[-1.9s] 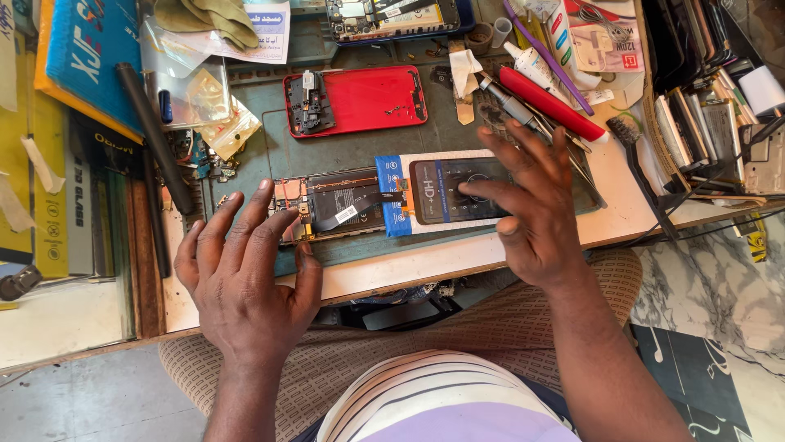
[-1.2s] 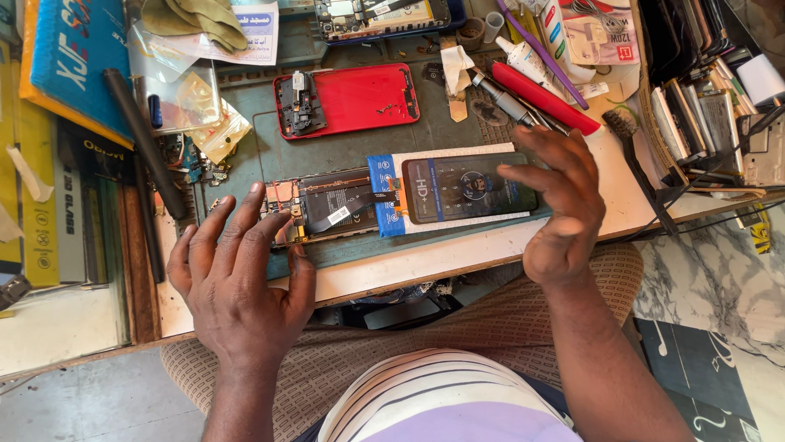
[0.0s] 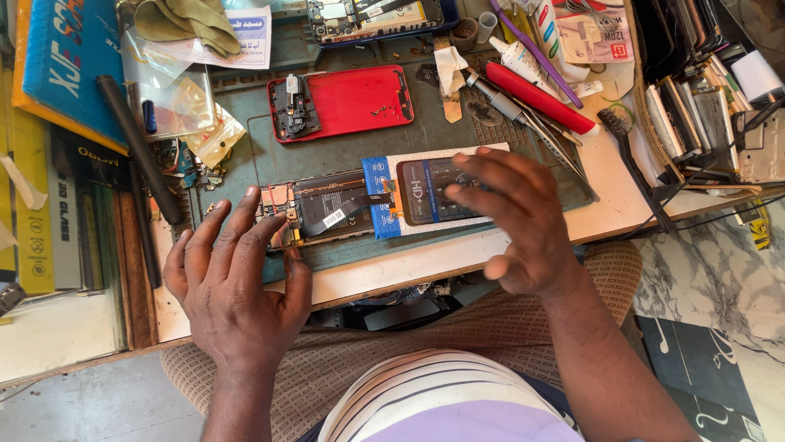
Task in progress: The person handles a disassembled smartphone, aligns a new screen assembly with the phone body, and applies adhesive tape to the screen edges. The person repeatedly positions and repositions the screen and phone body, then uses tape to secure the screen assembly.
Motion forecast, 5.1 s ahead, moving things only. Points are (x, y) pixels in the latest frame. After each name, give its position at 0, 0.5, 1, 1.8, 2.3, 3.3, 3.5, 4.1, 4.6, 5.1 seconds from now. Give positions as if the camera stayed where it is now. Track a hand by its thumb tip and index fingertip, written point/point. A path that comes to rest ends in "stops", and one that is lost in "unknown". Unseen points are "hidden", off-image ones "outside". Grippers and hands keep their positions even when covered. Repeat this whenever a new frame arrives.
right hand: (495, 268)/(453, 189) (448, 284)/(423, 204) (486, 195)/(476, 162) (553, 176)/(536, 142) (574, 176)/(549, 145) (534, 186)/(502, 171) (572, 185)/(532, 166) (521, 188)/(477, 182) (587, 178)/(525, 167) (582, 179)/(516, 168)

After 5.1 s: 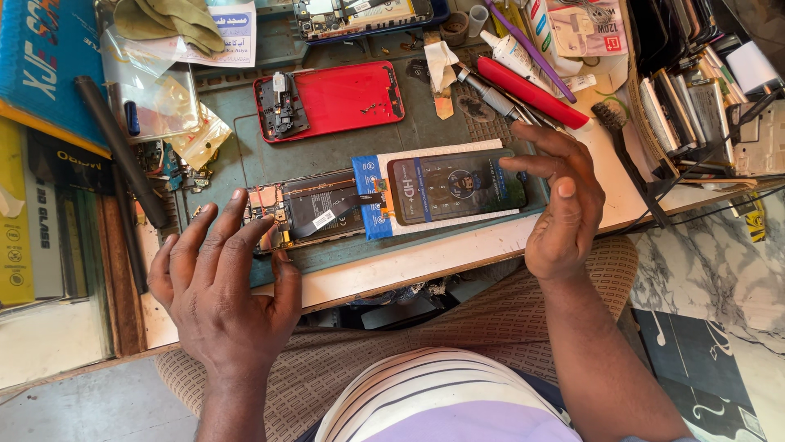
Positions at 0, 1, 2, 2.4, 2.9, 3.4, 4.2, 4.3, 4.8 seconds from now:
left hand: (272, 257)/(266, 224) (268, 255)/(261, 226) (422, 260)/(386, 211) (440, 282)/(400, 206) (441, 288)/(403, 208) (436, 285)/(392, 197) (429, 267)/(384, 197) stops
right hand: (573, 177)/(507, 166) (446, 287)/(456, 249) (531, 219)/(489, 212) (525, 219)/(488, 213) (618, 209)/(541, 213) (616, 209)/(541, 211) (521, 165)/(493, 185) (539, 161)/(498, 184) (508, 184)/(466, 171)

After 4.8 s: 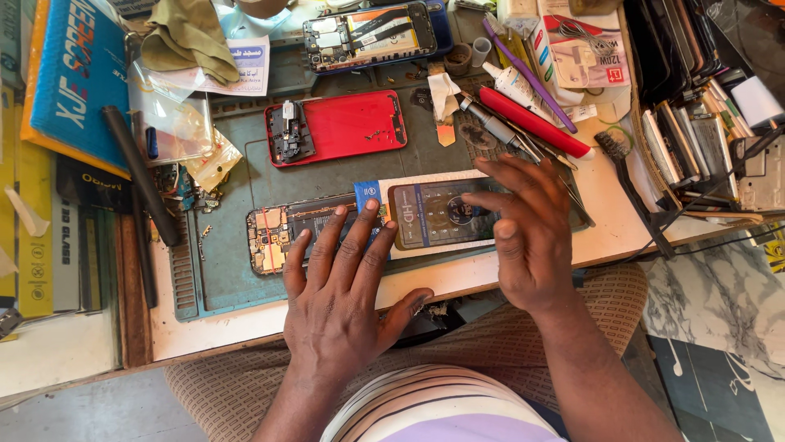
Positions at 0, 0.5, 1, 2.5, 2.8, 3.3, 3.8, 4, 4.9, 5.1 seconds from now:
right hand: (506, 221)/(469, 200) (478, 221)/(459, 201) (468, 226)/(452, 212) (575, 237)/(522, 198) (565, 233)/(513, 196) (436, 255)/(430, 205) (424, 266)/(419, 215) (424, 267)/(419, 215) (482, 242)/(465, 189) (452, 243)/(443, 199)

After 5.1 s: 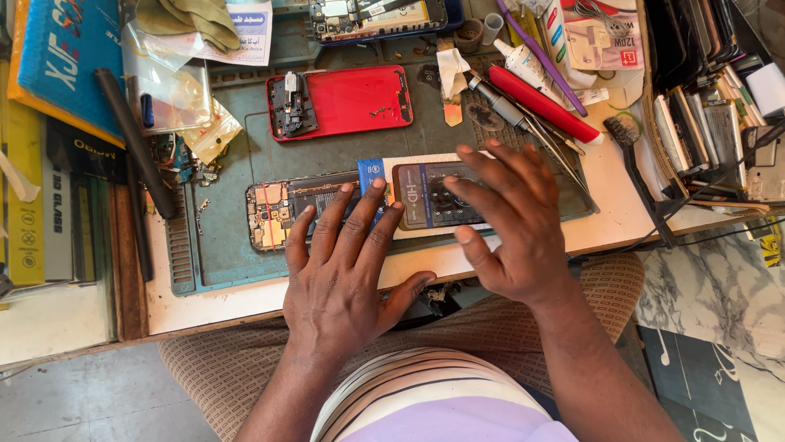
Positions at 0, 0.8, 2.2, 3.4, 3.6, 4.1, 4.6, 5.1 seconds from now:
left hand: (429, 276)/(393, 208) (426, 277)/(393, 209) (428, 279)/(393, 210) (442, 295)/(399, 211) (441, 293)/(398, 207) (438, 289)/(398, 206) (438, 286)/(397, 205) (439, 283)/(391, 205)
right hand: (459, 225)/(451, 181) (446, 232)/(435, 201) (570, 208)/(511, 183) (493, 213)/(483, 155) (417, 253)/(428, 161) (412, 255)/(424, 167) (449, 236)/(480, 156) (447, 239)/(475, 182)

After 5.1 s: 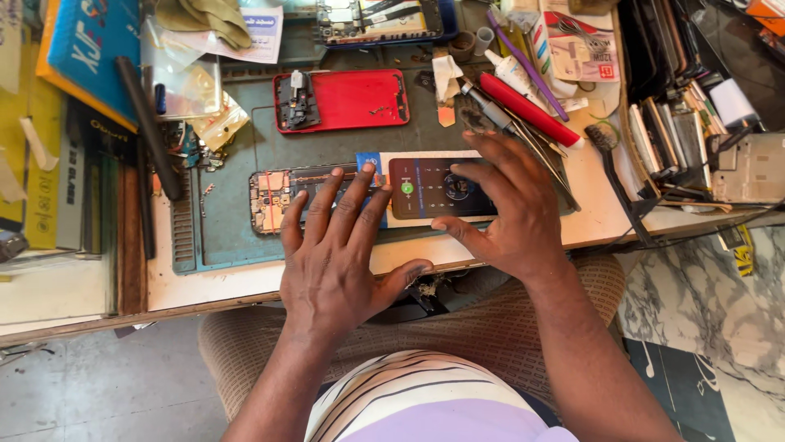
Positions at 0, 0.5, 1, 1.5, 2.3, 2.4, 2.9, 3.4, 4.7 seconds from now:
new black phone screen assembly: (455, 188) (457, 187) (457, 187) (458, 194) (460, 196) (461, 196) (462, 195) (458, 187) (471, 195)
left hand: (426, 265)/(381, 190) (425, 264)/(383, 192) (423, 267)/(388, 194) (421, 270)/(388, 195) (424, 274)/(391, 194) (424, 274)/(391, 195) (424, 273)/(388, 195) (395, 262)/(357, 187) (330, 232)/(278, 179)
right hand: (434, 224)/(460, 171) (433, 234)/(457, 190) (431, 237)/(445, 163) (439, 250)/(449, 199) (436, 265)/(439, 203) (438, 267)/(441, 206) (440, 263)/(445, 189) (439, 242)/(450, 178) (542, 200)/(526, 160)

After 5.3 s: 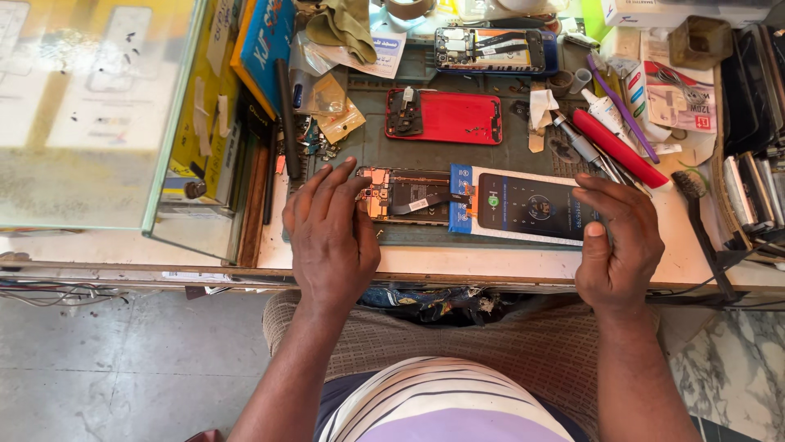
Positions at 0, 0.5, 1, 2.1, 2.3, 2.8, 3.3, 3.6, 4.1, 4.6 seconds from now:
opened smartphone body with exposed battery: (410, 196) (407, 200) (403, 204) (404, 213) (402, 213) (405, 206) (406, 207) (406, 207) (408, 211) (397, 208)
left hand: (356, 208)/(361, 180) (359, 214)/(357, 175) (351, 211)/(353, 176) (361, 226)/(347, 178) (360, 226)/(348, 179) (358, 224)/(349, 178) (358, 224)/(348, 179) (356, 224)/(348, 180) (332, 218)/(342, 184) (333, 215)/(338, 179)
right hand: (592, 216)/(580, 197) (475, 202)/(471, 190) (395, 189)/(395, 180) (392, 197)/(403, 184) (392, 196)/(403, 183) (392, 199)/(408, 183) (391, 197)/(403, 186) (391, 195)/(406, 185) (408, 197)/(403, 182) (389, 217)/(396, 206)

